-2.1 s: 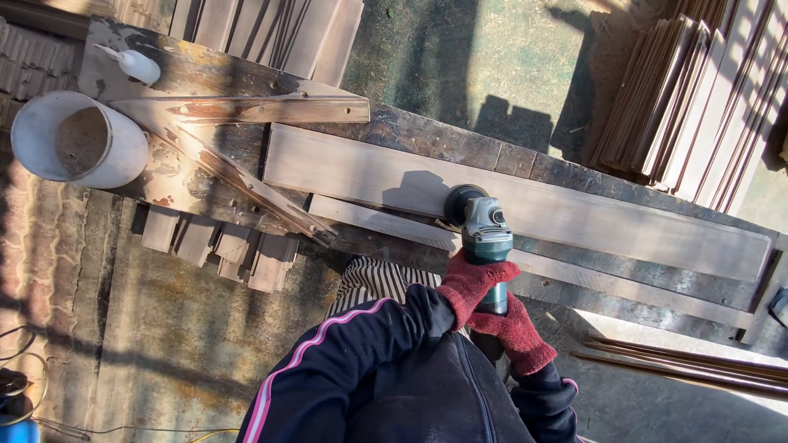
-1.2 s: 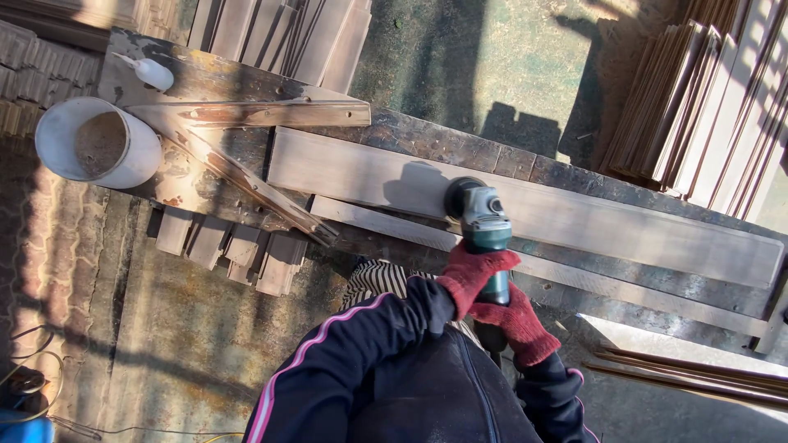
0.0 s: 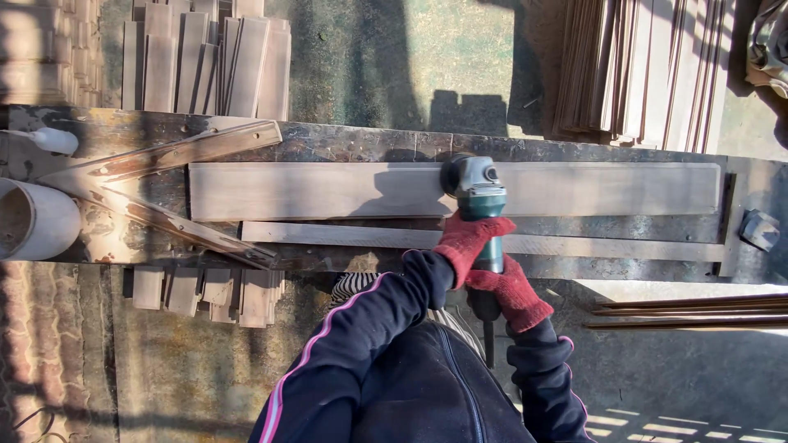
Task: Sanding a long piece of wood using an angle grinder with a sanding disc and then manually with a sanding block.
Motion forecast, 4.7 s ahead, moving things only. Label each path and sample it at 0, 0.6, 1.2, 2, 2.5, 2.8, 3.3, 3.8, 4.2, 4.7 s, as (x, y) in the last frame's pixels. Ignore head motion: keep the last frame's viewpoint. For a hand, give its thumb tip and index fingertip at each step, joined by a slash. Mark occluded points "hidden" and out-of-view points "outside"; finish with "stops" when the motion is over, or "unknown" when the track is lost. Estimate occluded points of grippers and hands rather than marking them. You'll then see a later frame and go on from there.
teal angle grinder with sanding disc: (481, 209) (435, 223) (404, 246) (416, 244) (350, 240) (341, 229) (557, 212) (418, 215) (346, 221) (565, 213)
left hand: (514, 225)/(492, 213) (467, 234)/(448, 226) (432, 259)/(417, 247) (446, 261)/(431, 248) (374, 246)/(364, 241) (370, 229)/(360, 230) (592, 229)/(563, 219) (447, 218)/(428, 215) (368, 220)/(369, 226) (607, 227)/(572, 217)
right hand: (462, 281)/(475, 268) (428, 298)/(439, 276) (391, 325)/(408, 303) (401, 322)/(417, 302) (346, 319)/(364, 286) (347, 308)/(362, 276) (538, 283)/(544, 272) (419, 286)/(427, 258) (372, 295)/(375, 258) (552, 283)/(557, 268)

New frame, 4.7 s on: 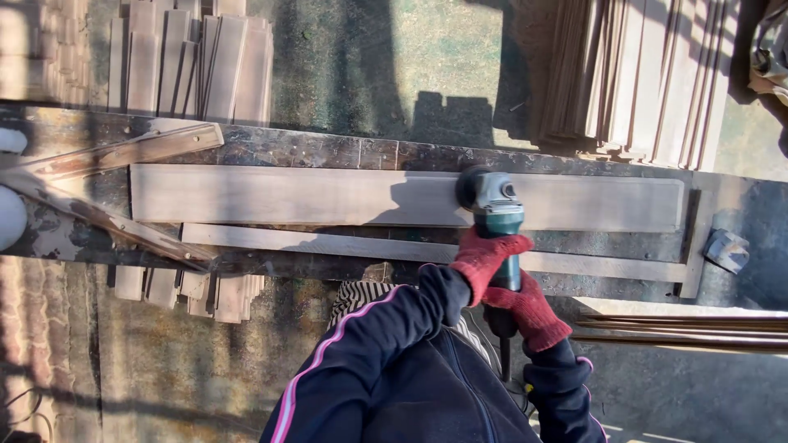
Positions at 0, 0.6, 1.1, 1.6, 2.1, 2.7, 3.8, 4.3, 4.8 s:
teal angle grinder with sanding disc: (497, 225) (367, 242) (306, 244) (286, 256) (325, 251) (362, 248) (256, 223) (436, 234) (280, 235)
left hand: (533, 243)/(508, 229) (400, 251)/(386, 238) (343, 252)/(338, 244) (327, 262)/(320, 253) (358, 262)/(351, 250) (393, 267)/(385, 251) (290, 225)/(290, 227) (467, 253)/(458, 236) (319, 245)/(313, 237)
right hand: (478, 298)/(490, 282) (364, 314)/(382, 288) (296, 319)/(321, 293) (288, 331)/(310, 299) (316, 325)/(338, 302) (350, 321)/(373, 304) (263, 297)/(290, 266) (400, 299)/(424, 289) (278, 312)/(304, 281)

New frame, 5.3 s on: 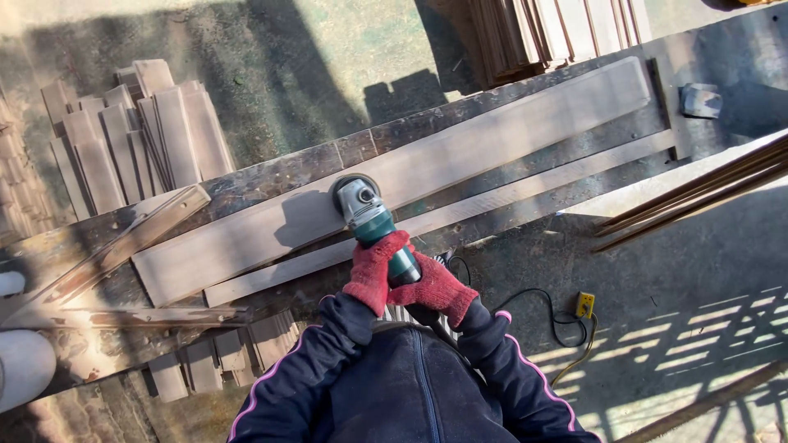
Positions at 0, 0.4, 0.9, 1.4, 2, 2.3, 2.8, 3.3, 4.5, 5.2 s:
teal angle grinder with sanding disc: (374, 229) (578, 238) (694, 264) (732, 216) (685, 131) (680, 106) (692, 100) (721, 93) stops
small grey-white sanding block: (701, 101) (701, 101) (701, 101) (701, 101) (701, 101) (701, 101) (701, 101) (667, 96) (464, 144) (550, 111)
long wide pale wooden plank: (404, 175) (404, 175) (404, 175) (404, 175) (404, 175) (404, 175) (404, 175) (394, 181) (388, 203) (396, 192)
left hand: (401, 227)/(389, 228) (634, 253)/(607, 234) (722, 262)/(716, 253) outside (768, 145)/(717, 132) (739, 141)/(713, 134) (548, 238)/(529, 234) (427, 167)/(411, 150) (346, 158)/(314, 139) (337, 156)/(310, 138)
right hand: (382, 302)/(392, 270) (594, 302)/(585, 274) (756, 298)/(700, 273) (734, 259)/(723, 243) (726, 154)/(725, 144) (705, 133)/(714, 128) (709, 124)/(728, 96) (669, 105)/(672, 102) (462, 167)/(460, 141) (538, 129)/(542, 116)

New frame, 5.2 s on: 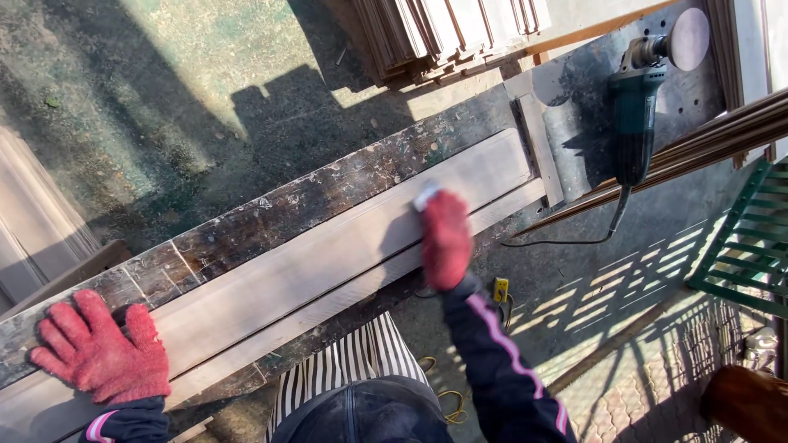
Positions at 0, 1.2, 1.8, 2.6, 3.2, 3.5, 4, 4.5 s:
small grey-white sanding block: (428, 197) (502, 148) (512, 131) (464, 161) (515, 131) (515, 124) (298, 281) (469, 181)
long wide pale wooden plank: (271, 273) (258, 294) (258, 291) (282, 274) (267, 275) stops
right hand: (420, 210)/(421, 196) (493, 164)/(497, 158) (504, 151)/(509, 138) (455, 171)/(464, 154) (504, 150)/(514, 135) (504, 144)/(515, 130) (315, 295)/(302, 272) (444, 201)/(482, 175)

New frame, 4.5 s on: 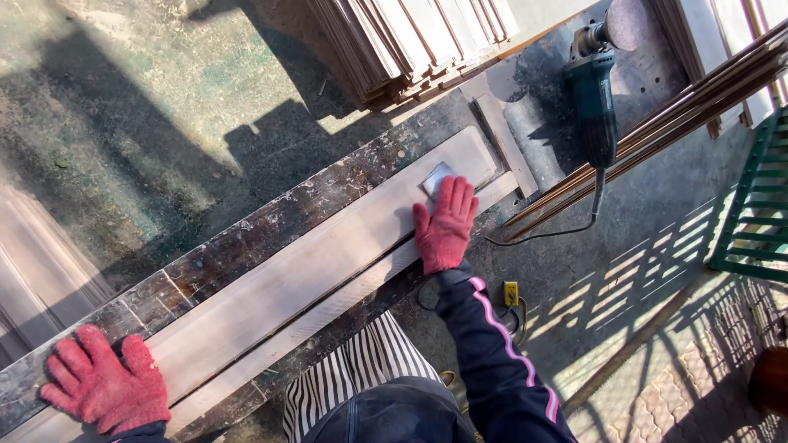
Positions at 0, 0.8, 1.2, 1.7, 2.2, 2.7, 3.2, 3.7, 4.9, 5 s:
small grey-white sanding block: (440, 182) (381, 201) (475, 130) (474, 122) (323, 238) (134, 380) (198, 304) (322, 226) (189, 301) (106, 373)
long wide pale wooden plank: (259, 293) (253, 309) (248, 307) (242, 312) (240, 309) (236, 305) (196, 331) (221, 320) (201, 327) (202, 326)
left hand: (135, 336)/(88, 331) (142, 336)/(93, 332) (145, 333)/(96, 330) (137, 335)/(91, 334) (143, 329)/(86, 319) (129, 394)/(75, 383) (121, 398)/(60, 394) (143, 389)/(92, 374) (168, 426)/(97, 373) (139, 410)/(100, 373)
right hand: (414, 203)/(450, 175) (384, 215)/(387, 201) (472, 151)/(473, 139) (470, 143)/(475, 131) (334, 251)/(329, 235) (151, 395)/(130, 389) (206, 320)/(193, 306) (320, 244)/(315, 225) (198, 325)/(186, 315) (118, 413)/(102, 384)

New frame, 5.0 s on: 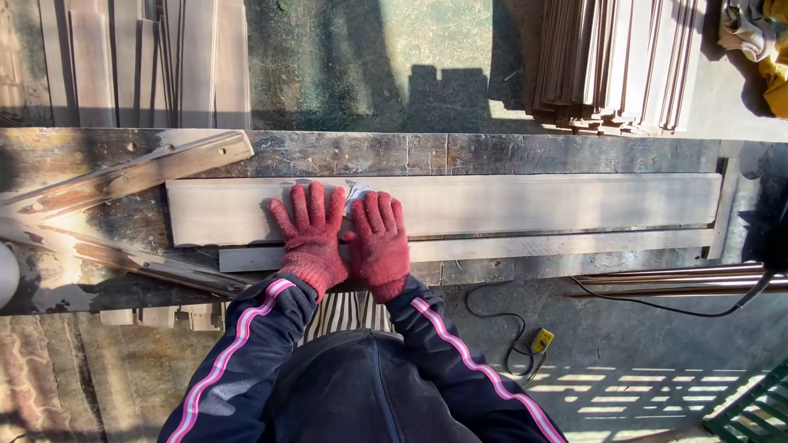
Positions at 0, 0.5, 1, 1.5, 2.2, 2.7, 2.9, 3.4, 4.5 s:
small grey-white sanding block: (357, 197) (363, 204) (413, 184) (469, 180) (433, 214) (448, 212) (481, 206) (434, 206) (438, 202)
long wide pale wooden plank: (448, 206) (443, 205) (444, 203) (440, 202) (444, 199) (442, 202) (441, 202) (439, 201) (434, 197)
left hand: (352, 243)/(335, 194) (349, 260)/(333, 193) (356, 265)/(334, 191) (360, 267)/(332, 191) (363, 267)/(334, 188) (362, 267)/(334, 190) (364, 267)/(335, 189) (363, 266)/(335, 188) (357, 265)/(329, 188)
right hand: (341, 235)/(353, 203) (354, 231)/(362, 202) (401, 212)/(403, 200) (445, 206)/(455, 188) (430, 240)/(433, 223) (451, 239)/(452, 223) (457, 230)/(474, 212) (439, 235)/(434, 225) (430, 217)/(433, 227)

